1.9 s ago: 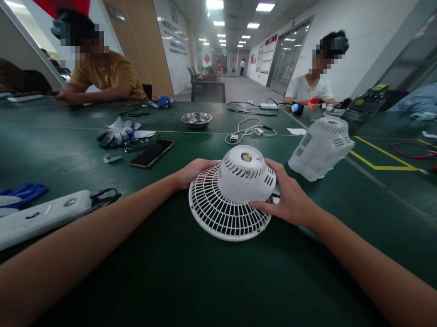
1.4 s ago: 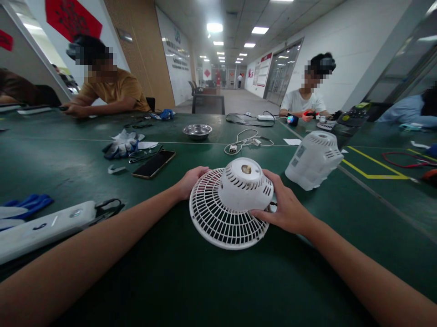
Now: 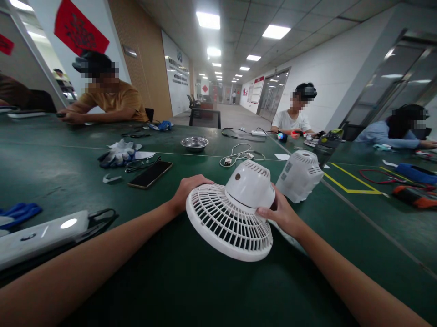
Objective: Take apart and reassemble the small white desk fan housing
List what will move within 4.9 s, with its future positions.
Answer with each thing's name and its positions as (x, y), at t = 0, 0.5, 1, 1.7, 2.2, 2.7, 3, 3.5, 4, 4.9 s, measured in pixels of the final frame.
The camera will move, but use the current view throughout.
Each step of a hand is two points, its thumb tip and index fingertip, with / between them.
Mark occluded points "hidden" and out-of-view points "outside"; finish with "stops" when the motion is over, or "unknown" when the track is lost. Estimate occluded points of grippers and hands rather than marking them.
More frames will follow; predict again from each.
round white fan grille with motor: (229, 221) (246, 201) (240, 196) (232, 192) (232, 193) (235, 195) stops
white vented motor cover: (251, 186) (260, 185) (263, 179) (263, 180) (263, 180) hidden hidden hidden hidden hidden
white vented motor cover with QR label: (305, 168) (305, 168) (305, 168) (305, 168) (297, 167) (314, 148) (291, 151) (279, 156) (297, 159) hidden
stack of white motor covers: (298, 179) (298, 179) (298, 179) (298, 179) (292, 176) (303, 158) (283, 158) (277, 163) (291, 172) hidden
left hand: (212, 193)/(214, 186) (213, 184)/(213, 188) (212, 185)/(212, 194) stops
right hand: (255, 210)/(255, 181) (267, 197)/(252, 191) (262, 189)/(268, 174) (295, 181)/(303, 166) (285, 189)/(303, 179) (288, 175)/(310, 167) (271, 174)/(286, 168) (270, 178)/(285, 167) (284, 183)/(302, 173) unknown

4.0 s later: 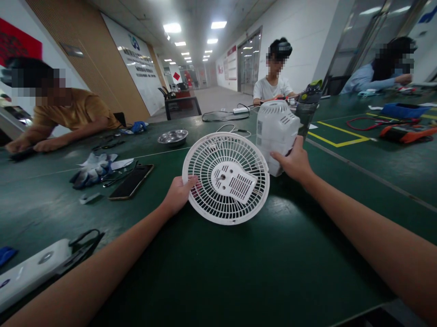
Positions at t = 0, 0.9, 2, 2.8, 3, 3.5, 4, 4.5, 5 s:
round white fan grille with motor: (226, 178) (225, 181) (226, 180) (227, 180) (226, 180) (226, 181) (219, 192) (218, 200) (219, 200)
white vented motor cover with QR label: (279, 124) hidden (282, 122) (244, 159) stops
stack of white motor covers: (276, 141) hidden (289, 145) stops

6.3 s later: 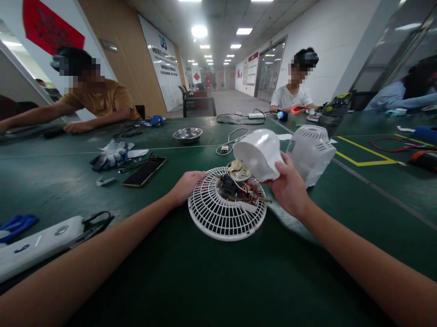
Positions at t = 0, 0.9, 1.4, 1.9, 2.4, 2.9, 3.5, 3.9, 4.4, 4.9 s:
white vented motor cover with QR label: (259, 154) (239, 179) stops
right hand: (274, 162)/(271, 152) (244, 202)/(250, 157) (245, 202)/(251, 157) (244, 202)/(250, 159) (244, 201)/(249, 160) (244, 200)/(247, 160) stops

